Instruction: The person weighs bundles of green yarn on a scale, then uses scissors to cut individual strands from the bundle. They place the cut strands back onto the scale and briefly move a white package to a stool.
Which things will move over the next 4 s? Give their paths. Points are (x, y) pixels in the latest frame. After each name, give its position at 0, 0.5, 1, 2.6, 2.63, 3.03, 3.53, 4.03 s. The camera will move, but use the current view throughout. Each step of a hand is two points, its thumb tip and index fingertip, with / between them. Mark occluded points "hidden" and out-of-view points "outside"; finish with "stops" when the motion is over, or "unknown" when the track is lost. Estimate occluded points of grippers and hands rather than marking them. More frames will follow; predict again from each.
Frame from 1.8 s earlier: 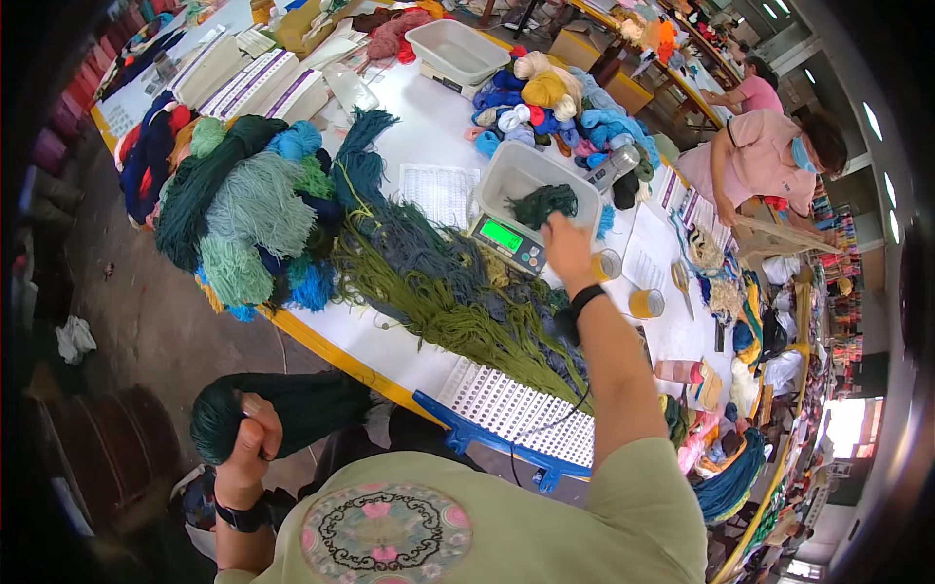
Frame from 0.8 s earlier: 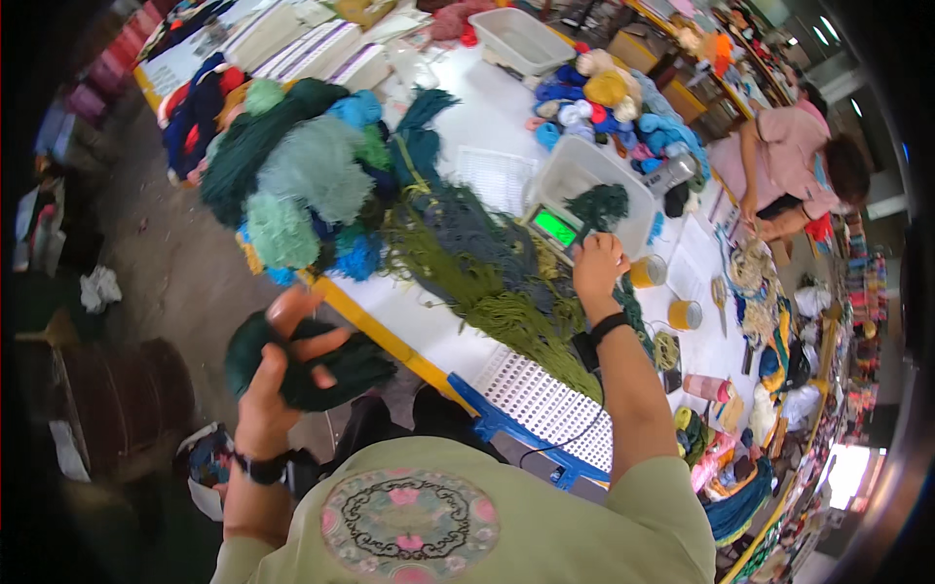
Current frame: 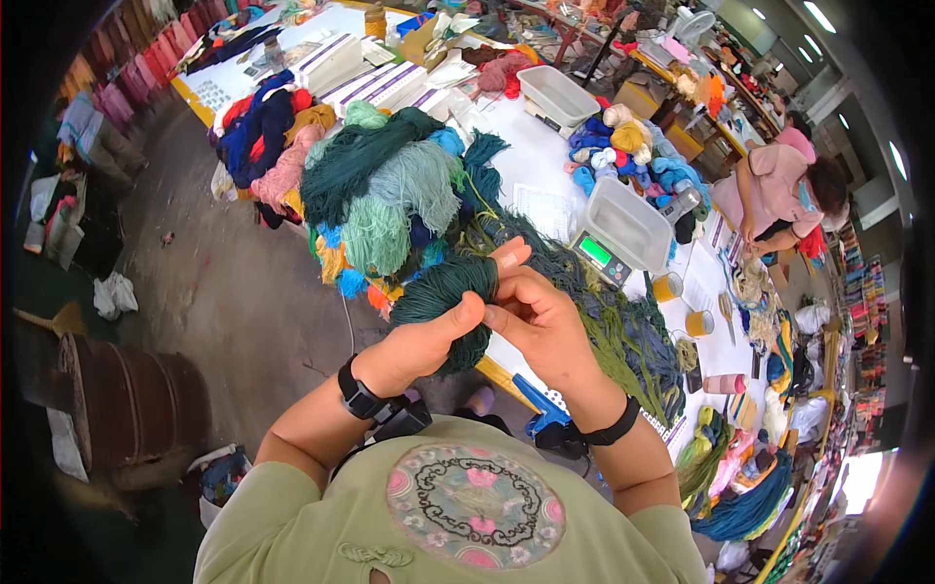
large dark green yarn hank: (443, 299) (441, 295) (467, 292) (379, 333) (391, 330) (470, 331) (458, 319) (462, 322)
small dark green yarn bundle: hidden hidden hidden (708, 195) (705, 195) (630, 232) stops
left hand: (465, 295)/(515, 252) (488, 293)/(507, 267) (523, 306)/(531, 271) (286, 298)/(316, 306) (300, 301)/(330, 311) (467, 340)/(467, 354) (458, 327)/(456, 338) (467, 304)/(483, 308)
right hand: (488, 315)/(492, 303) (501, 309)/(503, 302) (530, 306)/(529, 300) (801, 145)/(791, 142) (783, 146)/(773, 146) (624, 259)/(629, 254) (626, 283)/(632, 268) (606, 254)/(612, 252)

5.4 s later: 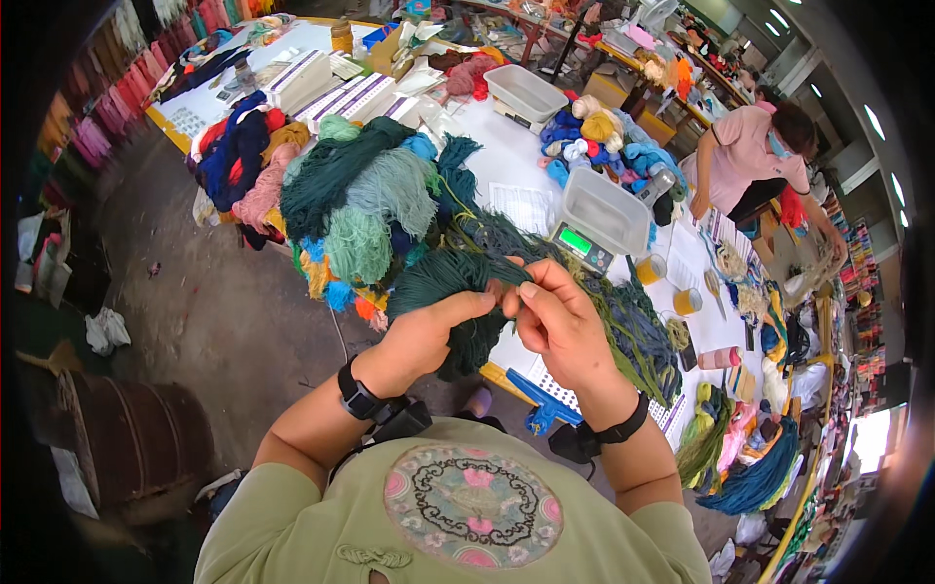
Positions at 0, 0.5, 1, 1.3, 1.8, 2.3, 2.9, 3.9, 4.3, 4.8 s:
large dark green yarn hank: (446, 289) (370, 324) (251, 308) (316, 283) (444, 314) (448, 307) (453, 321) (409, 294) (410, 298) (417, 297)
small dark green yarn bundle: hidden (575, 316) (625, 348) (679, 236) (638, 188) (603, 218) (603, 218) (491, 279) (495, 286) (504, 282)
left hand: (493, 298)/(508, 265) (253, 259)/(256, 257) (172, 268)/(181, 252) (263, 263)/(275, 231) (407, 318)/(418, 338) (460, 321)/(455, 341) (458, 329)/(452, 349) (460, 276)/(483, 263) (470, 291)/(478, 273) (477, 284)/(495, 272)
right hand: (526, 286)/(517, 287) (655, 309)/(654, 310) (705, 319)/(701, 324) (781, 211)/(770, 209) (682, 150)/(680, 152) (608, 267)/(611, 254) (604, 263)/(608, 251) (485, 283)/(476, 276) (484, 290)/(476, 281) (499, 287)/(490, 281)

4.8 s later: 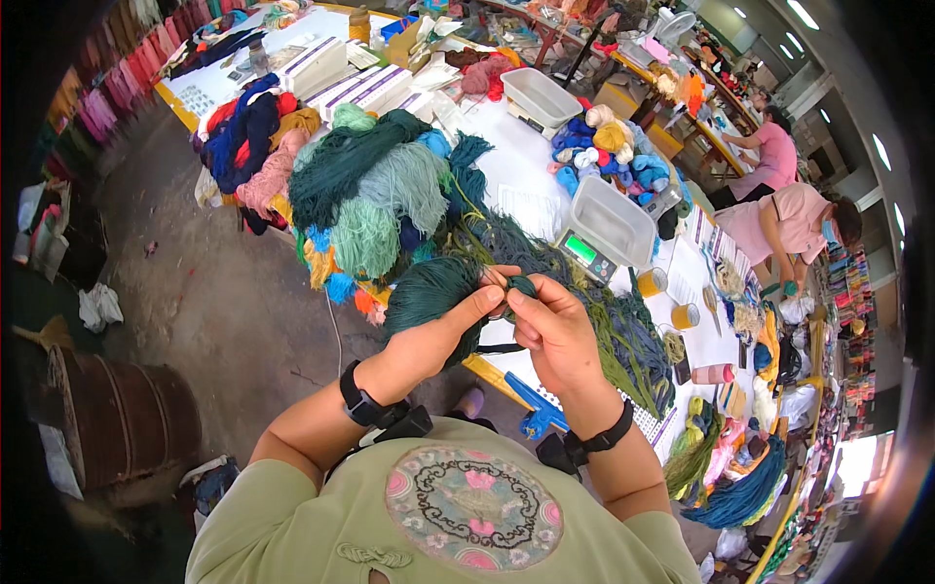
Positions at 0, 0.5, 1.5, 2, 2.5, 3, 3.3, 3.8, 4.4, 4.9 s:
large dark green yarn hank: (432, 296) (425, 293) (467, 296) (464, 291) (375, 324) (260, 298) (311, 298) (452, 322) (462, 320) (467, 338)
small dark green yarn bundle: hidden hidden hidden hidden (578, 327) (625, 346) (664, 279) (648, 212) (619, 231) (619, 230)
left hand: (496, 288)/(512, 276) (473, 283)/(495, 271) (493, 264)/(538, 261) (515, 304)/(527, 280) (258, 244)/(266, 262) (176, 259)/(193, 243) (236, 269)/(264, 232) (384, 311)/(403, 325) (458, 324)/(458, 343) (450, 324)/(453, 342)
right hand: (517, 293)/(507, 286) (544, 277)/(535, 283) (507, 307)/(517, 295) (541, 290)/(535, 292) (657, 324)/(658, 333) (702, 333)/(697, 337) (771, 242)/(763, 238) (701, 174)/(692, 179) (619, 284)/(625, 269) (612, 277)/(617, 265)

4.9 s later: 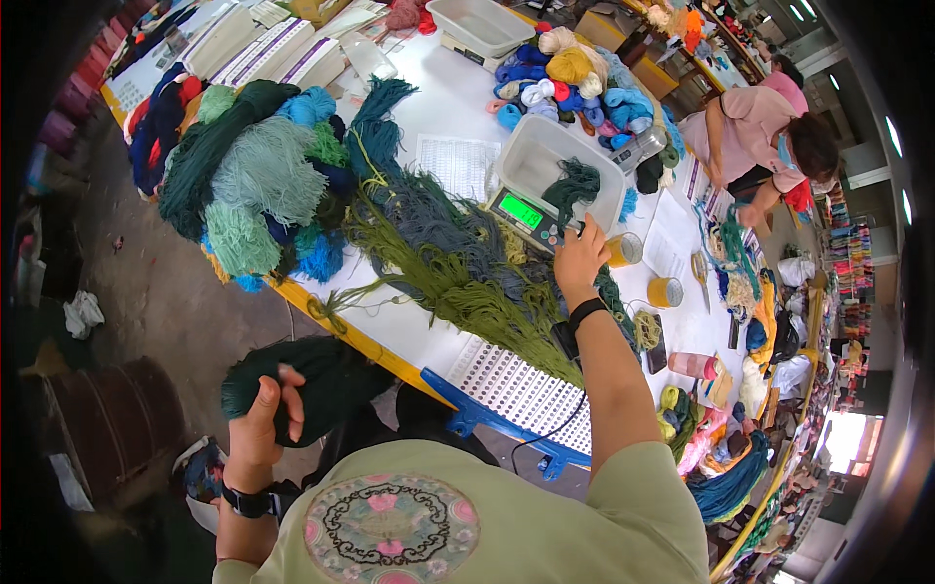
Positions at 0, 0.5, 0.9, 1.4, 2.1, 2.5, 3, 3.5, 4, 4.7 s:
large dark green yarn hank: (299, 383) (260, 356) (217, 376) (185, 381) (244, 381) (252, 361) (258, 358) (243, 397) (189, 317) (198, 353)
small dark green yarn bundle: (573, 187) (374, 295) (290, 367) (298, 382) hidden hidden hidden hidden hidden hidden
small dark green yarn bundle: hidden hidden hidden hidden hidden hidden hidden (380, 385) (578, 360) (708, 185)
left hand: (266, 377)/(292, 383) (255, 341)/(331, 297) (235, 368)/(287, 335) (184, 348)/(222, 369) (182, 380)/(301, 331) (251, 352)/(322, 319) (306, 391)/(332, 338) (241, 423)/(268, 429) (72, 285)/(77, 281) (118, 342)/(137, 347)
right hand: (564, 247)/(572, 231) (331, 345)/(335, 330) (290, 377)/(289, 352) (398, 328)/(407, 352) (310, 389)/(315, 371) (326, 378)/(328, 374) (326, 375)/(328, 368) (477, 373)/(470, 384) (701, 360)/(696, 367) (879, 186)/(864, 174)

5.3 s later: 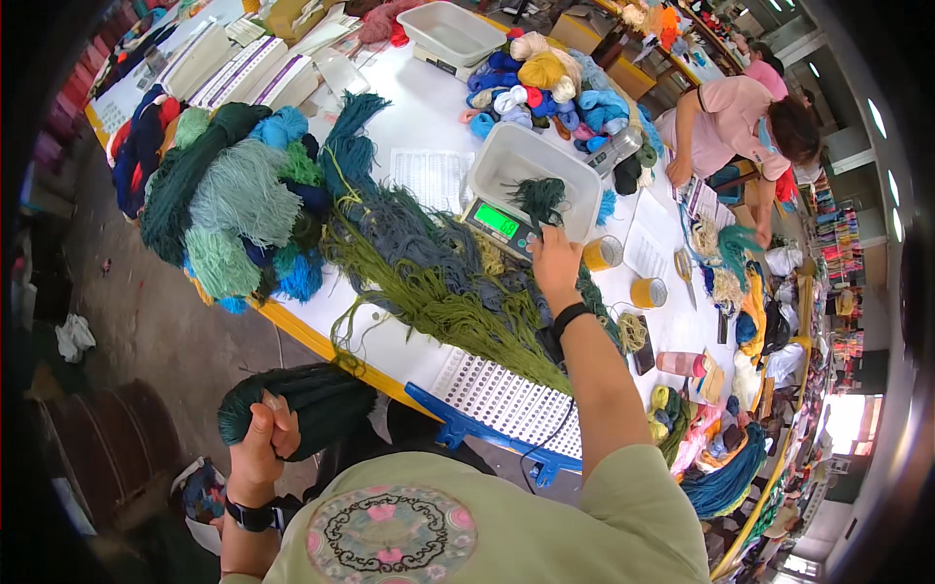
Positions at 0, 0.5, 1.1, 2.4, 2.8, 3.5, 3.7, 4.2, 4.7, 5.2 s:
large dark green yarn hank: (292, 403) (290, 387) (274, 385) (207, 403) (218, 388) (128, 364) (177, 380) (280, 405) (279, 385) (275, 401)
small dark green yarn bundle: (539, 199) (539, 199) (500, 217) hidden hidden hidden hidden hidden hidden hidden
small dark green yarn bundle: hidden hidden hidden hidden (467, 351) (610, 292) (645, 177) (544, 190) (546, 191) (535, 199)
left hand: (255, 410)/(281, 428) (266, 397)/(287, 419) (265, 362)/(314, 381) (220, 408)/(256, 412) (112, 325)/(118, 342) (88, 353)/(87, 309) (113, 372)/(129, 373) (231, 407)/(262, 429) (264, 397)/(287, 419) (245, 371)/(285, 359)
right hand: (535, 238)/(542, 232) (543, 254)/(551, 237) (439, 240)/(451, 238) (273, 429)/(278, 433) (592, 345)/(589, 354) (766, 266)/(753, 263) (821, 146)/(809, 138) (546, 229)/(555, 230) (550, 262)/(560, 243) (501, 236)/(506, 237)

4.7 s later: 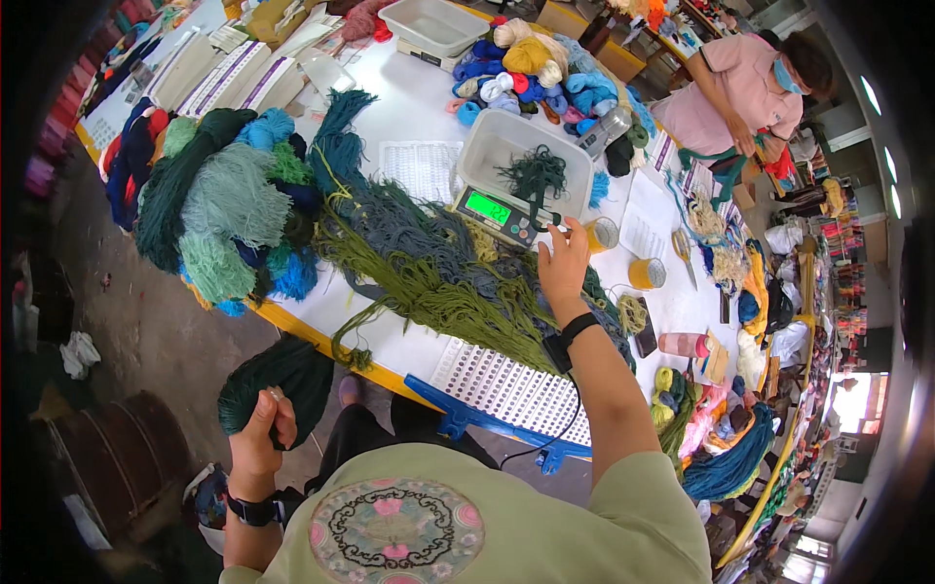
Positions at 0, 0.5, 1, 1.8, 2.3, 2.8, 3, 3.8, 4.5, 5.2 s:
large dark green yarn hank: (275, 383) (271, 398) (207, 416) (195, 428) (222, 413) (240, 407) (215, 427) (144, 366) (260, 381) (280, 372)
small dark green yarn bundle: (536, 175) (523, 183) (281, 336) hidden hidden hidden hidden hidden hidden hidden
small dark green yarn bundle: hidden hidden hidden hidden hidden (290, 388) (345, 387) (563, 326) (549, 162) (528, 181)
left hand: (260, 394)/(284, 416) (240, 369)/(279, 356) (180, 386)/(243, 351) (149, 454)/(232, 400) (261, 449)/(269, 382) (262, 427)/(301, 394) (186, 421)/(205, 420) (101, 355)/(105, 344) (208, 378)/(225, 378) (268, 364)/(284, 371)
right hand: (544, 246)/(553, 227) (491, 222)/(496, 222) (261, 375)/(274, 378) (254, 442)/(250, 424) (288, 426)/(291, 417) (319, 404)/(311, 394) (427, 394)/(423, 398) (671, 285)/(667, 294) (584, 130)/(584, 133) (539, 244)/(544, 225)

